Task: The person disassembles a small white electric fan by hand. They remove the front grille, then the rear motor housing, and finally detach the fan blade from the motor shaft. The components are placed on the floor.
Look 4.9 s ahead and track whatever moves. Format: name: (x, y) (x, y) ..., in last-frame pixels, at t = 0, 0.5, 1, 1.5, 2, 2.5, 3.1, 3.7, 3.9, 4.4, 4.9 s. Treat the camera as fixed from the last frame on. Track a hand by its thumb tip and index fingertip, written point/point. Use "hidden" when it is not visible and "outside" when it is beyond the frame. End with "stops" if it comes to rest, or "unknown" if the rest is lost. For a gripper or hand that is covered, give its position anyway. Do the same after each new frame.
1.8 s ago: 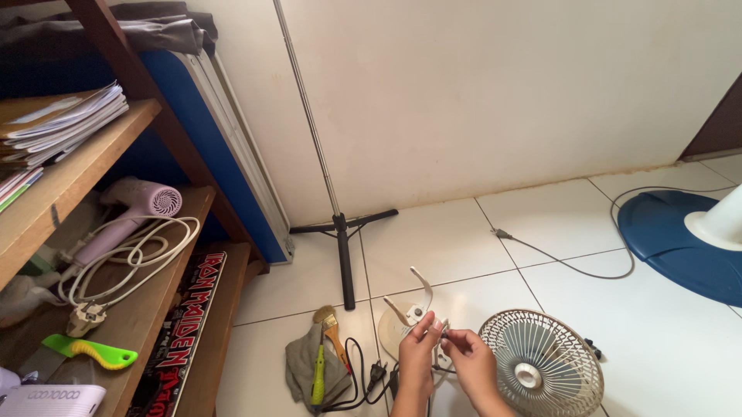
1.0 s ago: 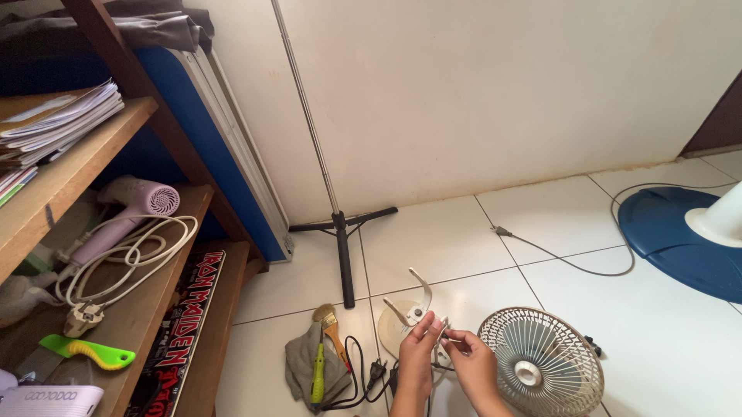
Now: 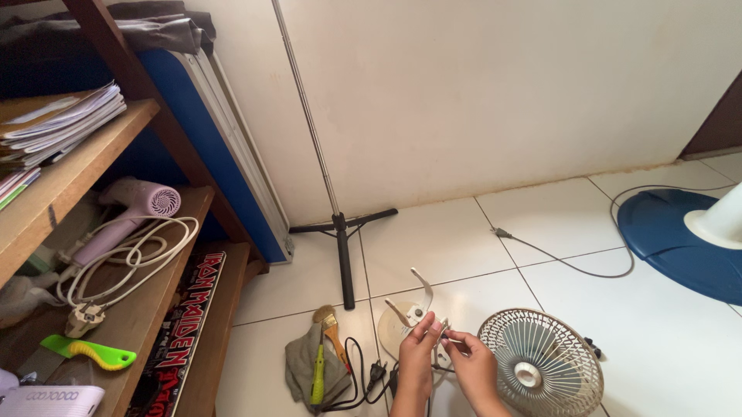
right hand: (445, 340)/(449, 333) (445, 340)/(449, 331) (447, 338)/(450, 333) (442, 342)/(449, 333) (449, 338)/(448, 341) (446, 347)/(450, 330) (445, 341)/(451, 332) (444, 343)/(451, 335) (447, 340)/(450, 336) (447, 340)/(450, 339) (448, 335)/(449, 348)

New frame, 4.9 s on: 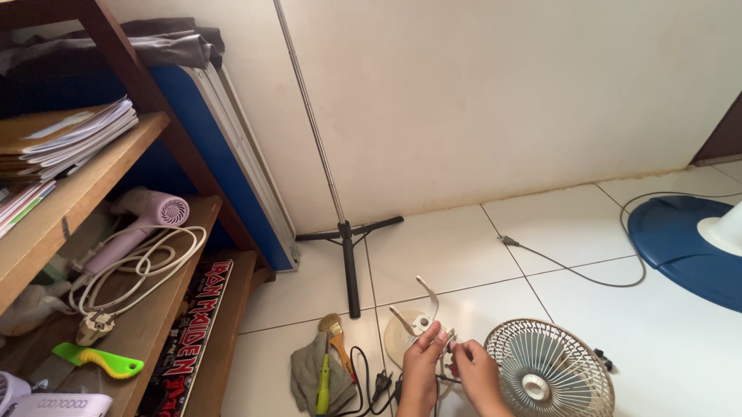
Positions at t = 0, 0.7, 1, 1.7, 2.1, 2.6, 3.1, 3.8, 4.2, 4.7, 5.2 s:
left hand: (443, 334)/(439, 324) (443, 333)/(439, 323) (444, 332)/(439, 322) (443, 333)/(440, 324) (443, 332)/(442, 323) (443, 332)/(440, 323) (447, 333)/(444, 323) (449, 335)/(445, 324) (446, 334)/(442, 325) (445, 334)/(453, 341) (446, 334)/(453, 340)

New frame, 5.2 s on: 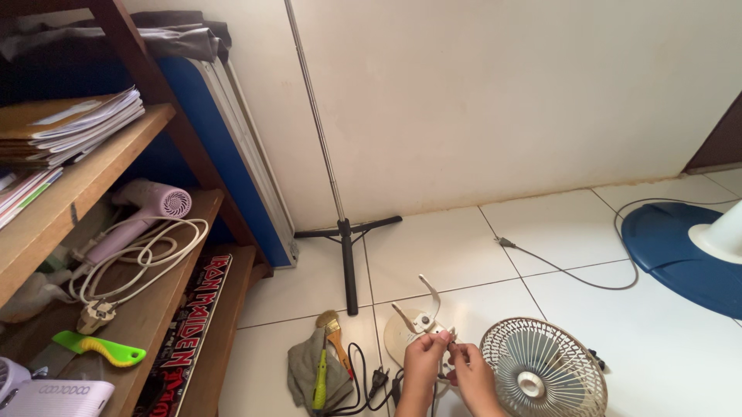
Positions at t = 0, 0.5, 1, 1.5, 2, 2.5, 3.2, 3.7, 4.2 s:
left hand: (444, 333)/(451, 339) (445, 332)/(448, 330) (445, 333)/(445, 326) stops
right hand: (452, 346)/(452, 351) (451, 345)/(450, 357) (455, 342)/(446, 358) (456, 341)/(447, 355) (455, 342)/(457, 348) (457, 340)/(451, 354) (459, 340)/(450, 355) (460, 340)/(451, 352) (454, 344)/(462, 335)

